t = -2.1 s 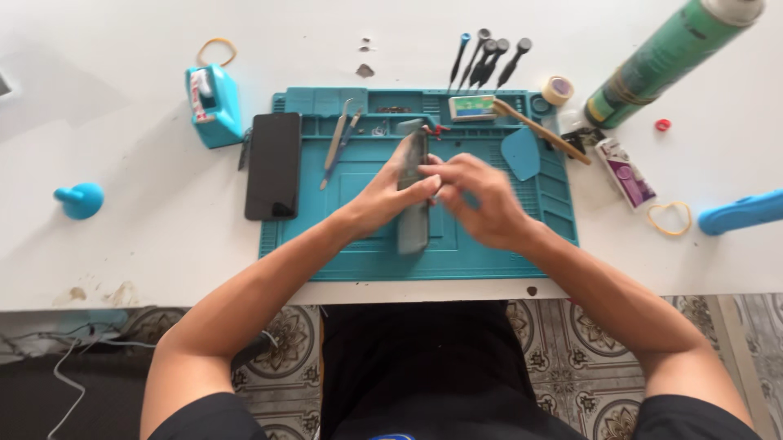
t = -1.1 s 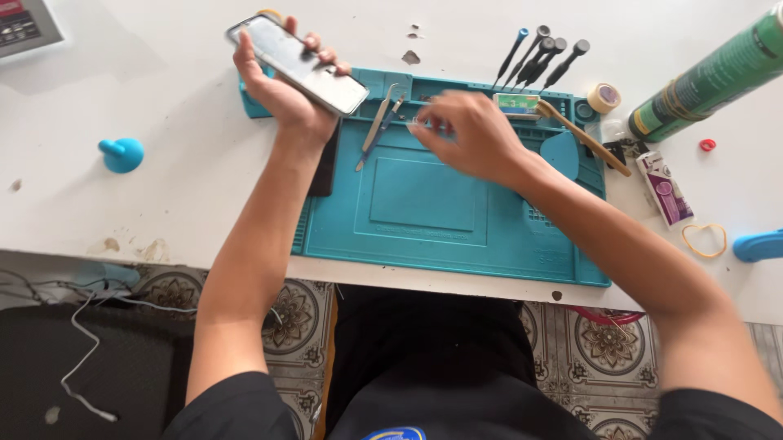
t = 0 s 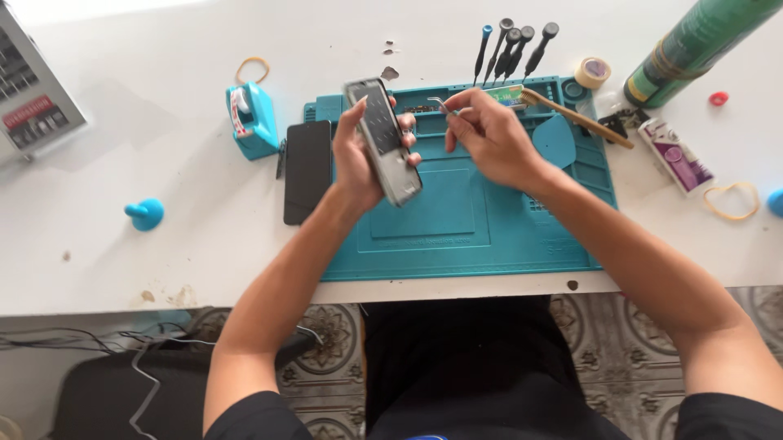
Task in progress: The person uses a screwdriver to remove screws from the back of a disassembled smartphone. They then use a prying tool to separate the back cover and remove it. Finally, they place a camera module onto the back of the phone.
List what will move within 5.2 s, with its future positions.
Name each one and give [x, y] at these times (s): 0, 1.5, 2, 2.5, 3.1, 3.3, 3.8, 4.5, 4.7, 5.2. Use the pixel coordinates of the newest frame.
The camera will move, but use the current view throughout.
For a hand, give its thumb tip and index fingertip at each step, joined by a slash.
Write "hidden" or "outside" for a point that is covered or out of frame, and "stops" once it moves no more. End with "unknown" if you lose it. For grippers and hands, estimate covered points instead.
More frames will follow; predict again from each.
disassembled smartphone body: [383, 141] [414, 176] [414, 175] [414, 176] [414, 169] [387, 152] [378, 146] [391, 148] stops
curved metal tweezers: [454, 112] [431, 139] [430, 142] [430, 140] [419, 154] [407, 184] [406, 209] [404, 218] [414, 210] [421, 211]
left hand: [358, 102]/[391, 99] [396, 128]/[448, 158] [397, 129]/[454, 155] [394, 134]/[440, 173] [405, 131]/[429, 153] [370, 109]/[399, 130] [355, 106]/[390, 124] [377, 105]/[405, 131] [373, 103]/[400, 131] [354, 96]/[401, 128]
right hand: [447, 120]/[443, 111] [446, 131]/[427, 136] [445, 134]/[430, 140] [445, 132]/[432, 138] [432, 158]/[440, 163] [413, 182]/[424, 188] [407, 207]/[412, 208] [418, 217]/[417, 214] [423, 211]/[424, 208] [432, 209]/[442, 204]

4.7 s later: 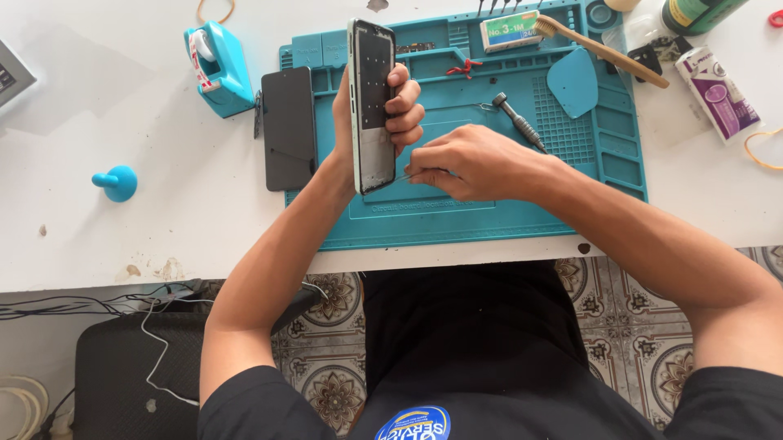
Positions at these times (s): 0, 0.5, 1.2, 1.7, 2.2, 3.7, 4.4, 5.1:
disassembled smartphone body: [372, 106] [374, 105] [392, 122] [397, 124] [398, 124] [376, 98] [380, 96] [394, 108]
curved metal tweezers: [409, 176] [416, 175] [469, 57] [462, 71] [460, 69] [515, 72] [515, 72] hidden
black screwdriver with blue cap: outside outside outside outside outside outside [451, 99] [486, 90]
left hand: [354, 54]/[387, 89] [330, 46]/[389, 85] [358, 59]/[421, 99] [365, 53]/[431, 104] [365, 54]/[431, 104] [341, 31]/[396, 71] [389, 80]/[401, 76] [380, 108]/[420, 71]
right hand: [416, 184]/[417, 180] [426, 179]/[438, 174] [467, 54]/[476, 52] [453, 67]/[461, 62] [452, 65]/[460, 62] outside [466, 106]/[432, 73] [460, 82]/[451, 59]

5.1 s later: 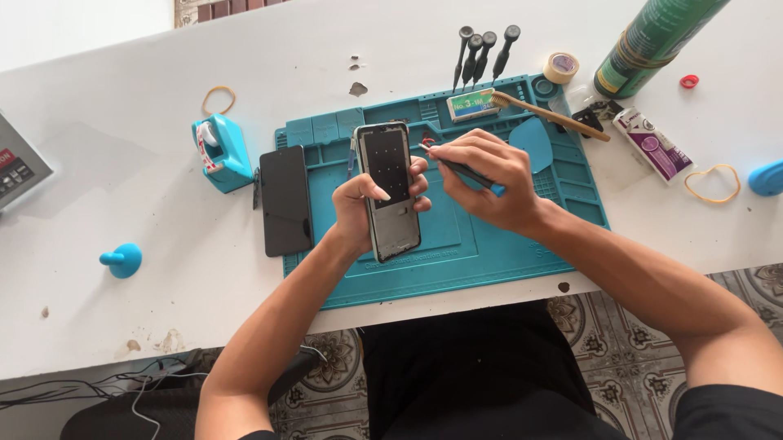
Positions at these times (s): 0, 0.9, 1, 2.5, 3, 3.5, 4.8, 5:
disassembled smartphone body: [388, 191] [397, 204] [397, 204] [399, 208] [404, 209] [416, 213] [378, 189] [375, 189]
black screwdriver with blue cap: [465, 171] [463, 171] [464, 171] [466, 173] [466, 171] [466, 178] [449, 206] [449, 207]
left hand: [376, 193]/[408, 159] [383, 201]/[424, 175] [382, 203]/[424, 175] [385, 204]/[423, 181] [398, 213]/[429, 183] [411, 229]/[434, 180] [376, 197]/[376, 136] [374, 190]/[370, 137]
right hand: [442, 168]/[433, 151] [440, 168]/[431, 148] [440, 167]/[431, 148] [441, 169]/[433, 151] [442, 168]/[434, 152] [440, 175]/[435, 161] [430, 213]/[415, 206] [432, 215]/[418, 209]

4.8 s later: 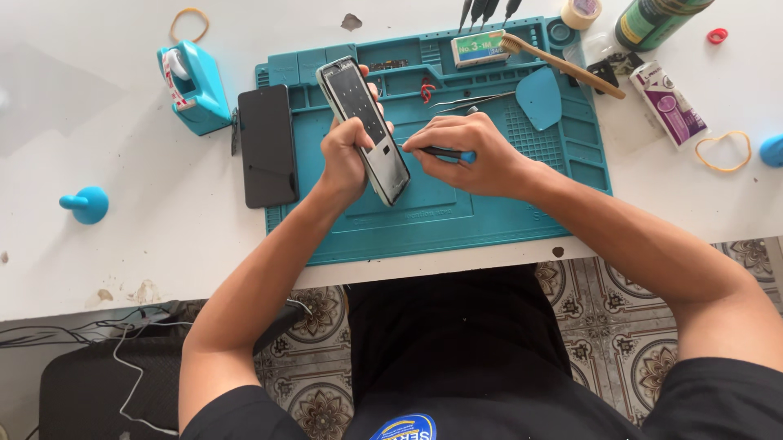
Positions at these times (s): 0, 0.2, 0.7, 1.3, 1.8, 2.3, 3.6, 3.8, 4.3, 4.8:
disassembled smartphone body: [363, 131] [361, 131] [359, 130] [359, 130] [364, 131] [363, 131] [362, 130] [363, 130] [362, 108] [394, 99]
left hand: [361, 139]/[363, 69] [359, 132]/[357, 71] [360, 134]/[357, 72] [360, 137]/[357, 68] [363, 150]/[365, 66] [361, 148]/[367, 68] [362, 142]/[365, 65] [364, 145]/[366, 67] [313, 86]/[339, 66] [381, 95]/[373, 70]
right hand: [419, 159]/[403, 150] [421, 161]/[406, 153] [425, 167]/[412, 161] [428, 173]/[417, 174] [428, 164]/[419, 171] [427, 169]/[416, 175] [421, 157]/[411, 163] [421, 157]/[413, 164] [414, 144]/[414, 146] [418, 135]/[438, 148]

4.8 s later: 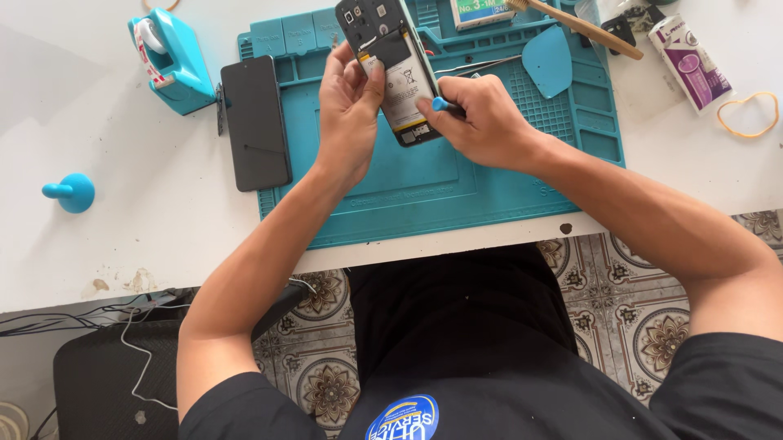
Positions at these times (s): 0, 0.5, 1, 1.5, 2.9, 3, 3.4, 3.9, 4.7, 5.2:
disassembled smartphone body: [394, 67] [390, 65] [391, 50] [364, 69] [352, 81] [351, 82] [352, 81] [360, 84] [389, 79] [397, 84]
black screwdriver with blue cap: [450, 109] [460, 93] [453, 120] [503, 88] [453, 96] [454, 95] [457, 91] [451, 89] [471, 110] [475, 120]
left hand: [380, 64]/[370, 36] [382, 64]/[364, 39] [397, 83]/[370, 16] [371, 99]/[384, 8] [373, 74]/[345, 48] [371, 73]/[350, 52] [370, 61]/[339, 51] [380, 73]/[370, 52] [406, 116]/[422, 40] [416, 120]/[429, 55]
right hand: [421, 107]/[443, 121] [425, 92]/[448, 108] [427, 109]/[447, 110] [467, 72]/[465, 108] [424, 108]/[426, 102] [424, 108]/[428, 101] [423, 103]/[426, 95] [425, 98]/[431, 89] [456, 129]/[445, 125] [465, 146]/[442, 130]

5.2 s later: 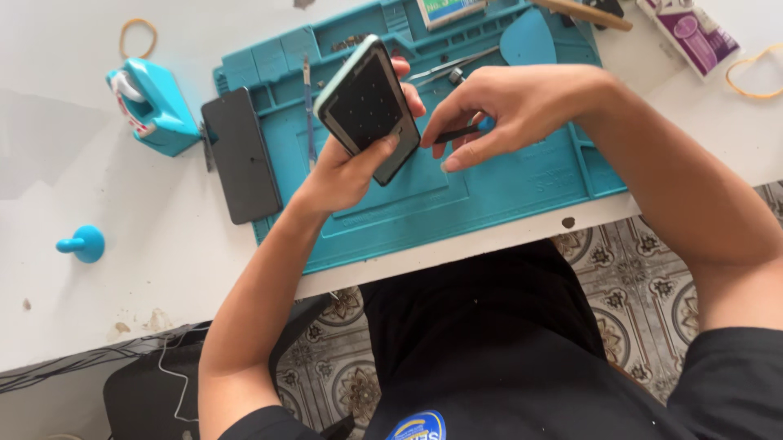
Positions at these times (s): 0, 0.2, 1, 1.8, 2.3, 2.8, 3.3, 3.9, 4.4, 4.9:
disassembled smartphone body: [368, 110] [369, 110] [371, 111] [361, 110] [351, 102] [336, 97] [310, 88] [334, 99] [389, 132] [401, 126]
black screwdriver with blue cap: [456, 133] [459, 126] [461, 114] [432, 154] [431, 147] [435, 152] [417, 154] [397, 149] [411, 117] [426, 93]
left hand: [395, 142]/[397, 75] [395, 142]/[397, 73] [396, 146]/[402, 80] [381, 142]/[397, 81] [272, 104]/[385, 84] [251, 90]/[358, 67] [221, 87]/[314, 44] [255, 100]/[358, 71] [324, 110]/[419, 109] [340, 92]/[429, 93]
right hand: [448, 164]/[424, 147] [449, 149]/[427, 140] [447, 133]/[438, 125] [426, 173]/[412, 167] [421, 171]/[402, 161] [420, 173]/[404, 163] [399, 168]/[380, 154] [386, 165]/[366, 139] [401, 126]/[385, 94] [410, 97]/[397, 65]

